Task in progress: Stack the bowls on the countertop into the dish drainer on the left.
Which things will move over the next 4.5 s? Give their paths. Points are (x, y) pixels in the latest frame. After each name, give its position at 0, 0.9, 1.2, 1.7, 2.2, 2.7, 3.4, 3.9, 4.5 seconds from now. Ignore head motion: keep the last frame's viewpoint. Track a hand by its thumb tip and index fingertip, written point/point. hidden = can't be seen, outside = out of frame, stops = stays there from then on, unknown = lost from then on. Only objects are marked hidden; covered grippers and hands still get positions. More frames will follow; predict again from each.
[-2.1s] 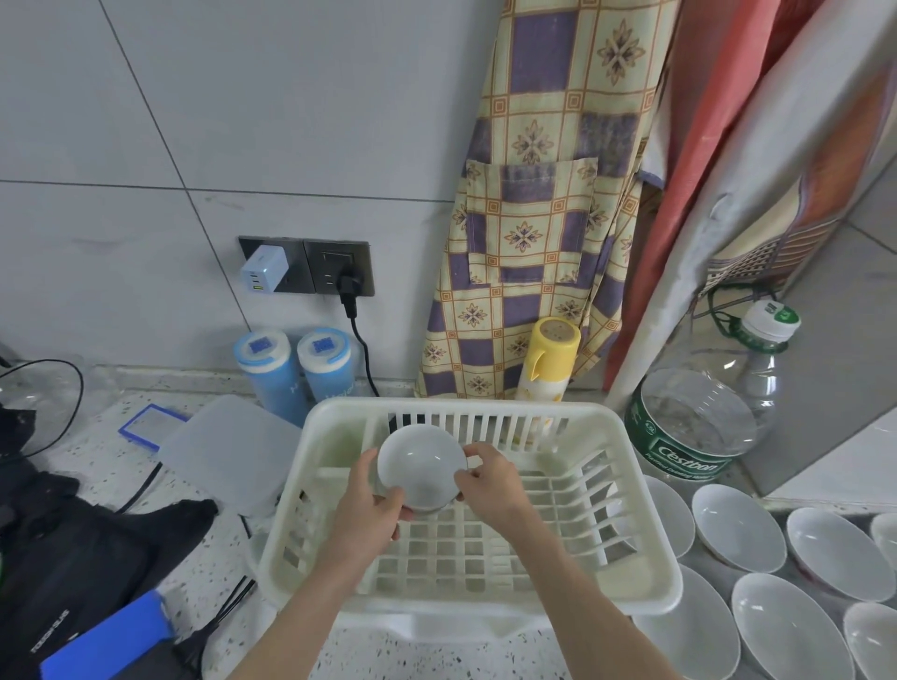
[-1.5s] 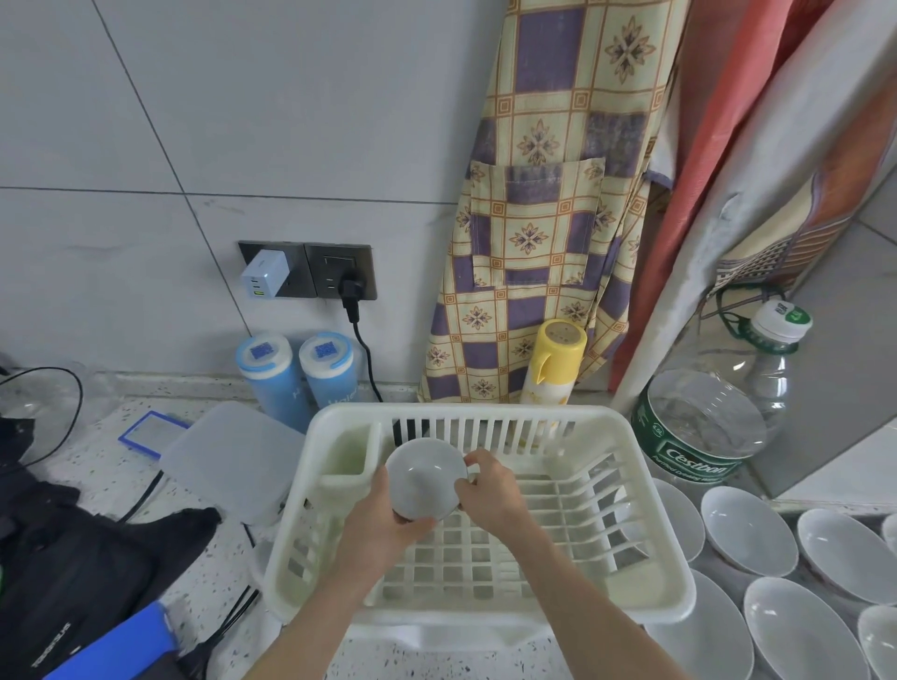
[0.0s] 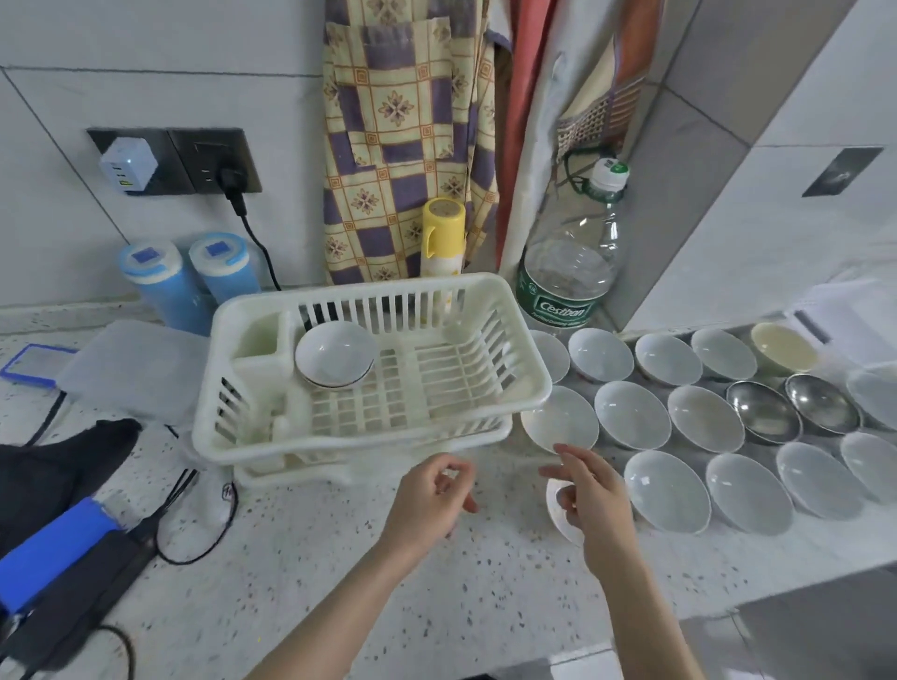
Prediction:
white bowl with red emblem: (565, 508) (589, 505) (577, 521) (466, 442) (277, 341) (266, 297) (279, 310) (293, 316) (322, 334)
white ceramic bowl: (667, 491) (667, 491) (668, 496) (623, 417) (437, 300) (354, 319) (342, 343) (344, 355) hidden
left hand: (471, 465)/(477, 469) (565, 534)/(563, 532) (543, 555)/(546, 548) (417, 475)/(432, 475) (251, 384)/(269, 389) (251, 332)/(268, 337) (260, 338)/(274, 339) (266, 340)/(282, 341) (290, 348)/(300, 355)
right hand: (561, 454)/(551, 447) (691, 520)/(684, 517) (695, 533)/(684, 534) (645, 466)/(647, 470) (464, 336)/(451, 337) (389, 328)/(378, 344) (374, 347)/(366, 360) (373, 356)/(360, 341) (359, 328)/(354, 335)

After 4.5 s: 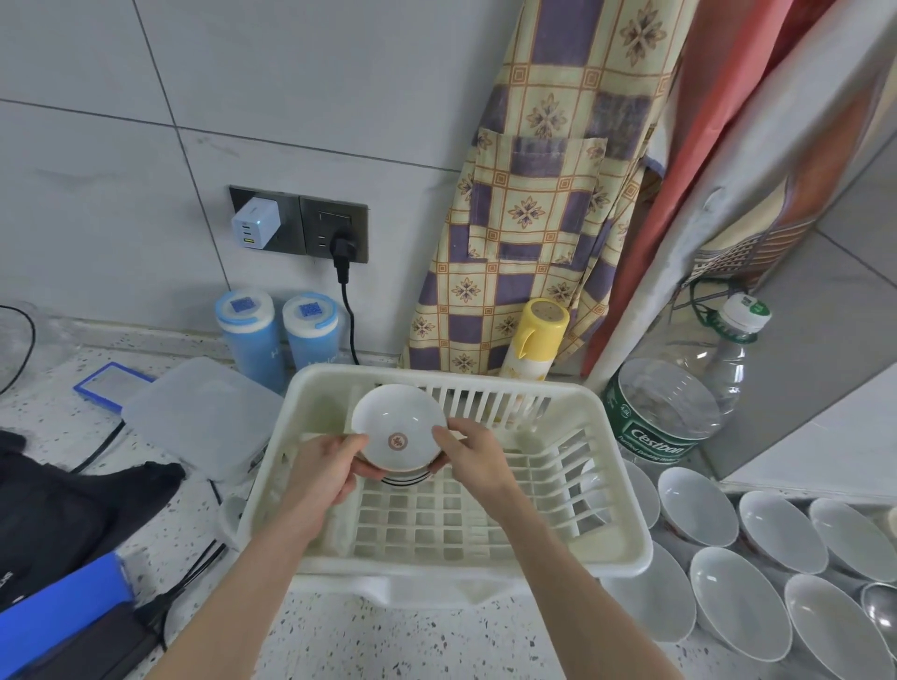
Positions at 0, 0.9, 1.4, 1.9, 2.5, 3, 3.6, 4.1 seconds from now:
left hand: (361, 435)/(369, 444) (368, 436)/(360, 417) (364, 441)/(356, 418) (374, 451)/(368, 485) (376, 448)/(363, 481) (371, 444)/(365, 480) (346, 433)/(356, 447) (591, 590)/(612, 625)
right hand: (437, 428)/(429, 432) (450, 444)/(443, 429) (444, 451)/(445, 428) (437, 441)/(442, 456) (434, 441)/(437, 458) (434, 447)/(433, 457) (518, 478)/(508, 472) (751, 647)/(727, 634)

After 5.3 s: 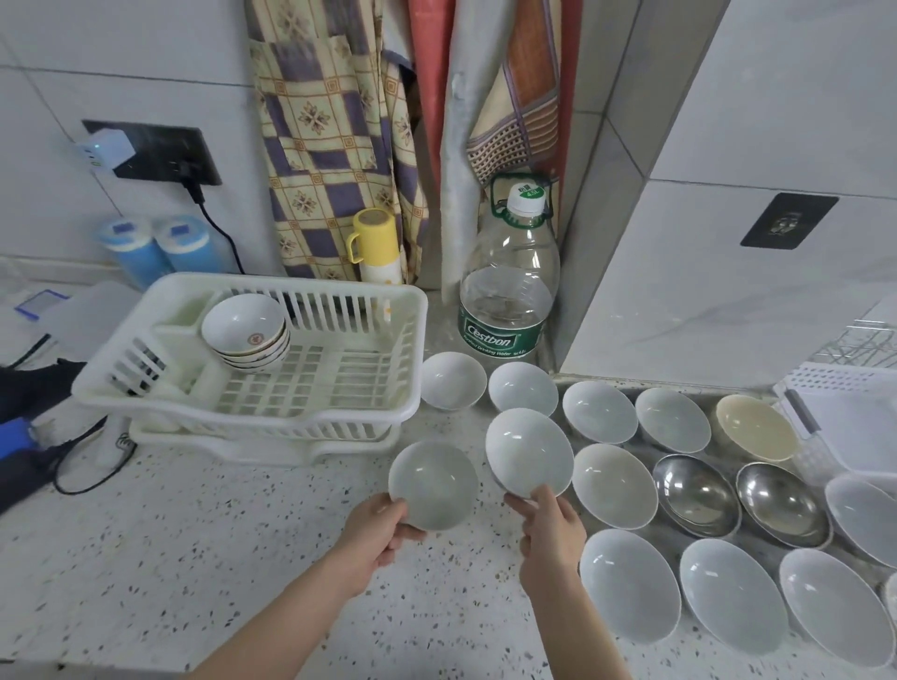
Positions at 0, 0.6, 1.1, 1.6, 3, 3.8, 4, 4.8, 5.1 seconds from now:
white ceramic bowl: (433, 485) (315, 465) (195, 329) (218, 299) (291, 312) (329, 324) (326, 331) stops
white ceramic bowl: (528, 453) (396, 316) (339, 326) (346, 347) (308, 352) (308, 352) hidden hidden hidden
left hand: (402, 519)/(412, 505) (260, 493)/(288, 479) (161, 364)/(177, 362) (195, 333)/(214, 326) (257, 328)/(273, 327) (294, 341)/(295, 365) (296, 345)/(294, 363) (302, 359)/(306, 367) (300, 360)/(306, 363)
right hand: (531, 499)/(527, 501) (413, 360)/(404, 361) (358, 340)/(353, 348) (363, 367)/(370, 368) (344, 301)/(335, 308) (363, 341)/(349, 345) (361, 345)/(350, 353) (351, 343)/(359, 334) (346, 345)/(359, 336)

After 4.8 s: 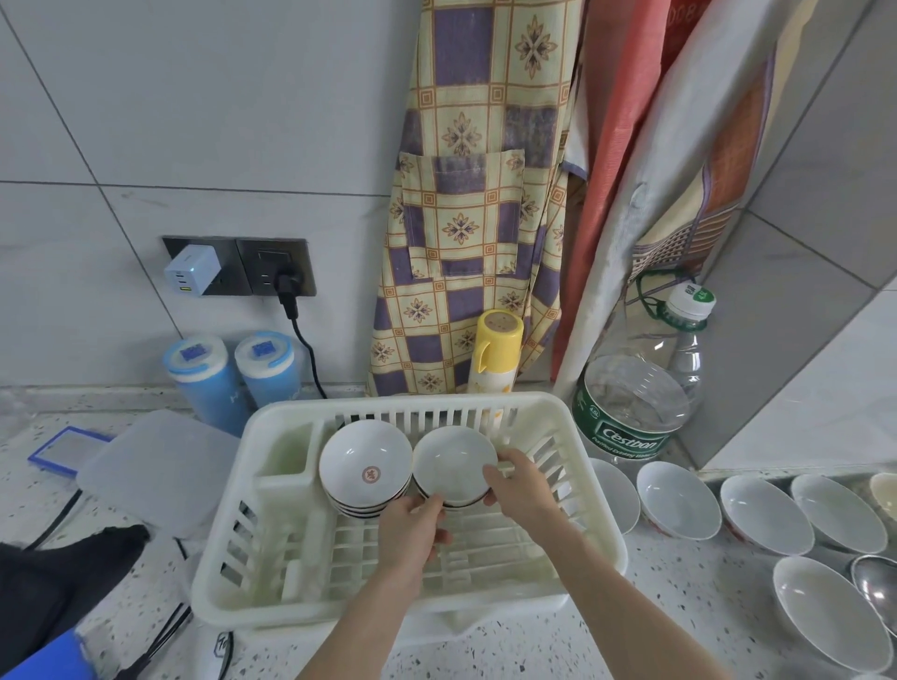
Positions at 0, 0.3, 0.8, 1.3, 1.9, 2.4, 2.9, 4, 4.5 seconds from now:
small white ceramic bowl: (615, 496) (615, 496) (615, 496) (615, 496) (615, 496) (604, 501) (629, 568) (364, 485) (371, 448)
small white ceramic bowl: (678, 501) (678, 501) (678, 501) (678, 501) (678, 501) (673, 502) (720, 506) (477, 444) (461, 457)
left hand: (440, 498)/(443, 506) (436, 498)/(442, 501) (440, 501)/(443, 507) (571, 542)/(576, 547) (637, 535)/(634, 544) (613, 546)/(618, 540) (620, 618)/(621, 612) (321, 538)/(341, 532) (336, 493)/(355, 490)
right hand: (489, 468)/(488, 453) (484, 472)/(489, 456) (499, 466)/(501, 455) (666, 482)/(655, 480) (703, 537)/(692, 554) (699, 542)/(683, 537) (752, 558)/(735, 547) (513, 464)/(496, 475) (493, 472)/(479, 490)

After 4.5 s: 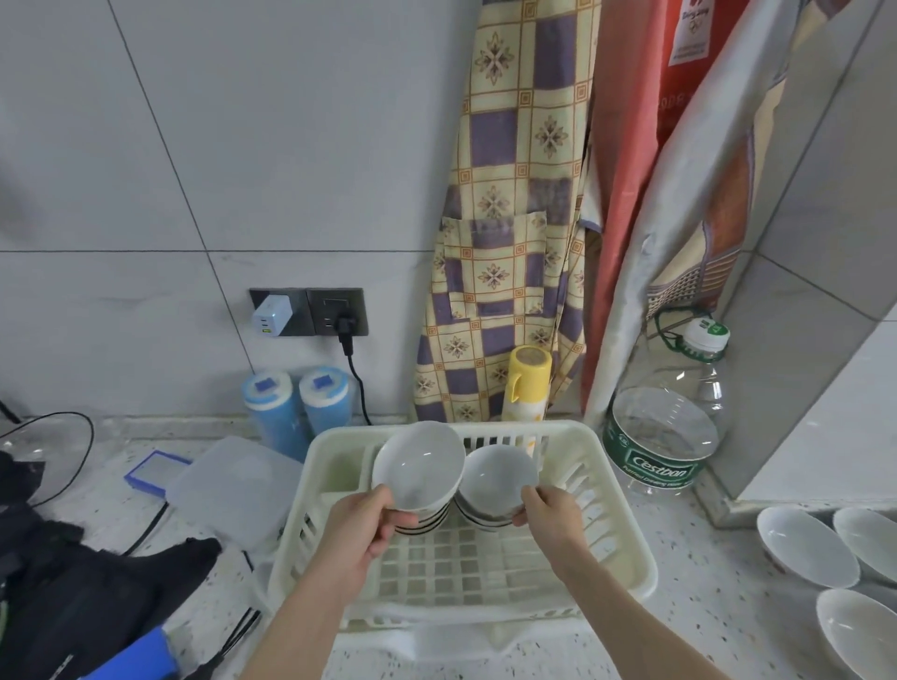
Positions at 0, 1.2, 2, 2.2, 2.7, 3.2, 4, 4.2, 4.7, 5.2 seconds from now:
small white ceramic bowl: (418, 467) (494, 469) (492, 479) stops
white ceramic bowl: outside outside outside outside outside outside outside outside (732, 588) (422, 531)
white bowl with red flowers: outside outside outside outside outside outside outside outside outside (566, 521)
left hand: (388, 506)/(404, 504) (458, 484)/(470, 500) (466, 494)/(472, 471) (465, 498)/(463, 481) (567, 546)/(566, 543) outside outside outside (717, 649)/(719, 625) (398, 584)/(410, 571)
right hand: (528, 493)/(515, 510) (530, 486)/(525, 468) (531, 490)/(529, 474) (532, 483)/(539, 469) (659, 529)/(645, 501) outside outside outside outside (605, 554)/(599, 517)

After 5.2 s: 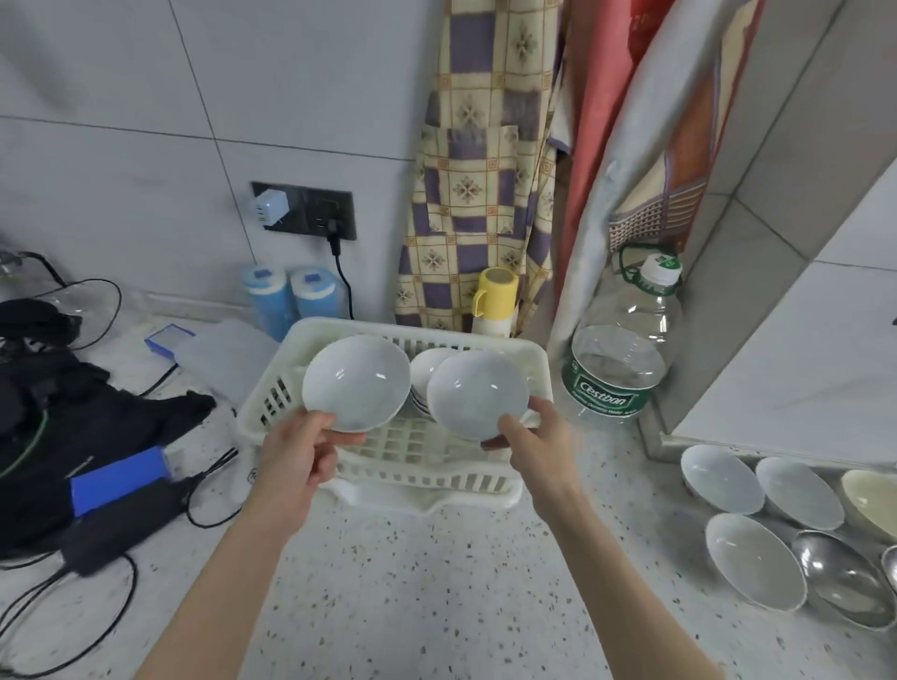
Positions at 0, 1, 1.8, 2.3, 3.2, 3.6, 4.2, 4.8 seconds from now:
white ceramic bowl: (356, 383) (347, 359) (349, 365) (354, 370) (362, 379) (374, 400) (390, 418) (392, 430)
white bowl with red flowers: (478, 395) (390, 433) (394, 436) (395, 437) (394, 438) (391, 452) (391, 452) hidden
left hand: (329, 417)/(342, 412) (330, 384)/(331, 370) (331, 392)/(335, 376) (334, 394)/(340, 382) (335, 398)/(345, 391) (344, 408)/(354, 414) (359, 434)/(371, 426) (360, 442)/(377, 433)
right hand: (502, 422)/(509, 399) (433, 440)/(420, 441) (429, 450)/(425, 450) (421, 461)/(439, 449) (416, 456)/(437, 436) (429, 406)/(424, 413) (426, 429)/(426, 418) (432, 439)/(437, 441)

